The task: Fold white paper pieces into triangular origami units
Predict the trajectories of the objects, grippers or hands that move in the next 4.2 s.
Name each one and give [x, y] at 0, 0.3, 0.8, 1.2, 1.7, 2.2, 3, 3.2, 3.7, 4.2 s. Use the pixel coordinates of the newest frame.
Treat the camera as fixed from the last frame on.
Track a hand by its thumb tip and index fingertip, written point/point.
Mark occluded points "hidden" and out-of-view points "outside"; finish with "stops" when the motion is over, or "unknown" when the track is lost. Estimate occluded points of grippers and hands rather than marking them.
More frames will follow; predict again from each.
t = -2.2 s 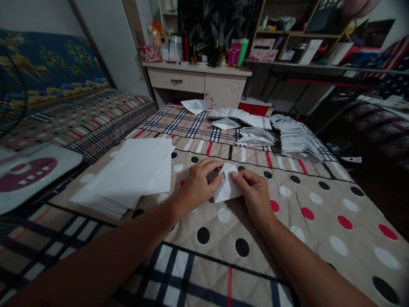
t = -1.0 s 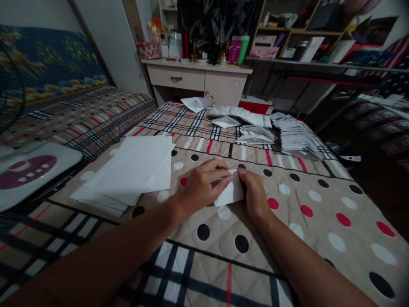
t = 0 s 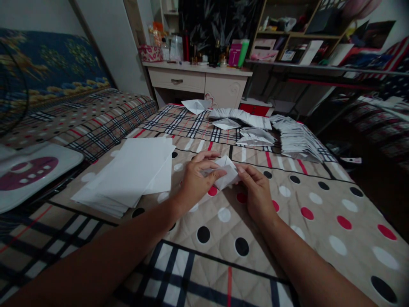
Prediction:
white folded origami paper: [225, 172] [223, 179] [226, 188] [226, 179] [225, 175] [232, 174] [235, 197] [227, 177] [223, 174] [221, 179]
left hand: [225, 170]/[224, 171] [226, 170]/[222, 168] [223, 170]/[224, 164] [226, 170]/[222, 165] [224, 170]/[221, 173] [219, 170]/[213, 179] [229, 184]/[222, 187] [221, 174]/[216, 176] [213, 163]/[211, 175] [218, 184]/[216, 170]
right hand: [237, 168]/[231, 167] [234, 172]/[231, 171] [234, 173]/[236, 180] [240, 172]/[244, 191] [236, 173]/[240, 188] [244, 173]/[249, 186] [235, 176]/[242, 188] [236, 170]/[236, 179] [237, 169]/[241, 187] [228, 179]/[233, 175]

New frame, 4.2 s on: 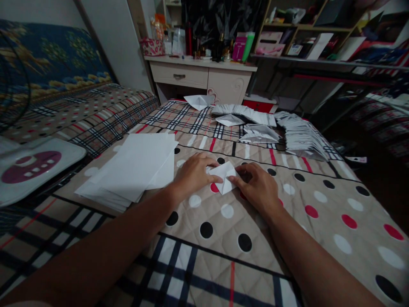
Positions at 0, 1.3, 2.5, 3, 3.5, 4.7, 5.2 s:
white folded origami paper: [224, 176] [224, 178] [223, 189] [223, 189] [222, 189] [225, 186] [226, 187]
left hand: [220, 180]/[219, 166] [210, 176]/[217, 184] [214, 187]/[219, 192] [212, 187]/[217, 193] [211, 190]/[215, 193] [222, 191]/[216, 183] [219, 184]/[219, 181]
right hand: [231, 176]/[236, 172] [239, 189]/[229, 191] [239, 198]/[227, 200] [237, 197]/[226, 200] [234, 198]/[225, 203] [224, 191]/[231, 189] [228, 190]/[228, 191]

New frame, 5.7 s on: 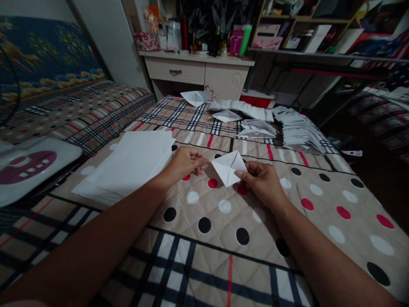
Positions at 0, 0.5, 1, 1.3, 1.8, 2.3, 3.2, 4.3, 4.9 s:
white folded origami paper: [228, 168] [235, 164] [230, 154] [230, 160] [222, 175] [223, 177] [222, 184] stops
left hand: [209, 161]/[206, 163] [229, 185]/[230, 173] [225, 164]/[221, 162] [230, 170]/[223, 164] [221, 176]/[220, 162] [215, 176]/[218, 163] [214, 176]/[218, 175] [218, 177]/[218, 178] [213, 179]/[217, 185]
right hand: [234, 171]/[237, 175] [236, 165]/[242, 160] [244, 160]/[245, 153] [234, 165]/[240, 156] [228, 176]/[227, 167] [233, 177]/[237, 182] [233, 180]/[227, 178] [232, 180]/[224, 177] [235, 186]/[223, 188]

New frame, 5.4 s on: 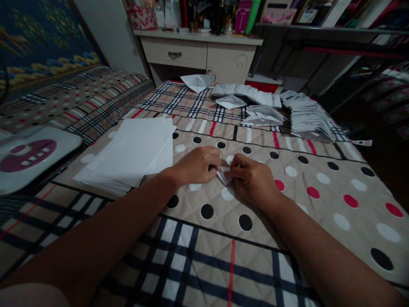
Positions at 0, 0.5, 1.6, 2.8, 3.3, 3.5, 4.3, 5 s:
white folded origami paper: [224, 174] [224, 173] [230, 163] [227, 157] [231, 158] [228, 157] [223, 167] [226, 151]
left hand: [215, 167]/[218, 173] [220, 171]/[219, 171] [227, 163]/[223, 159] [228, 155]/[222, 154] [231, 158]/[224, 154] [227, 155]/[222, 153] [220, 148]/[224, 157] [227, 146]/[223, 144]
right hand: [236, 174]/[226, 177] [226, 175]/[228, 173] [231, 163]/[240, 166] [242, 156]/[241, 149] [246, 154]/[244, 151] [246, 155]/[242, 148] [229, 162]/[228, 169] [227, 158]/[230, 162]

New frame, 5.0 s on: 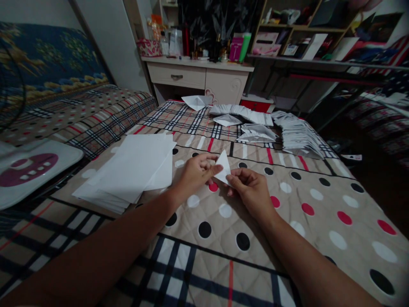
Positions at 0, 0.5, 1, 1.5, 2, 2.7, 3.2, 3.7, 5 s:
white folded origami paper: [222, 168] [220, 164] [225, 173] [226, 172] [229, 174] [235, 177] [231, 177] [228, 173] [224, 180]
left hand: [223, 164]/[219, 161] [217, 158]/[216, 171] [224, 162]/[219, 177] [224, 163]/[220, 177] [220, 167]/[220, 179] [222, 180]/[239, 173] [230, 189]/[234, 185] [228, 185]/[227, 182] [227, 173]/[224, 173]
right hand: [224, 175]/[227, 179] [222, 182]/[224, 172] [231, 171]/[225, 178] [232, 171]/[226, 176] [232, 172]/[227, 177] [230, 178]/[233, 177] [228, 178]/[231, 180] [229, 175]/[232, 186] [228, 174]/[227, 176]

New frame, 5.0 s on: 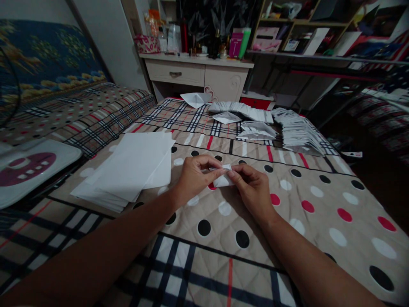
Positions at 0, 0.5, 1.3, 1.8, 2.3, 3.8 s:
white folded origami paper: [224, 177] [226, 181] [216, 173] [215, 175] [228, 163] [222, 183]
left hand: [227, 170]/[223, 170] [230, 180]/[226, 169] [230, 173]/[222, 168] [215, 153]/[217, 169] [223, 161]/[220, 176] [226, 168]/[227, 171]
right hand: [228, 171]/[226, 174] [234, 169]/[239, 186] [219, 181]/[229, 194] [218, 182]/[230, 198] [225, 174]/[231, 192] [226, 173]/[229, 177]

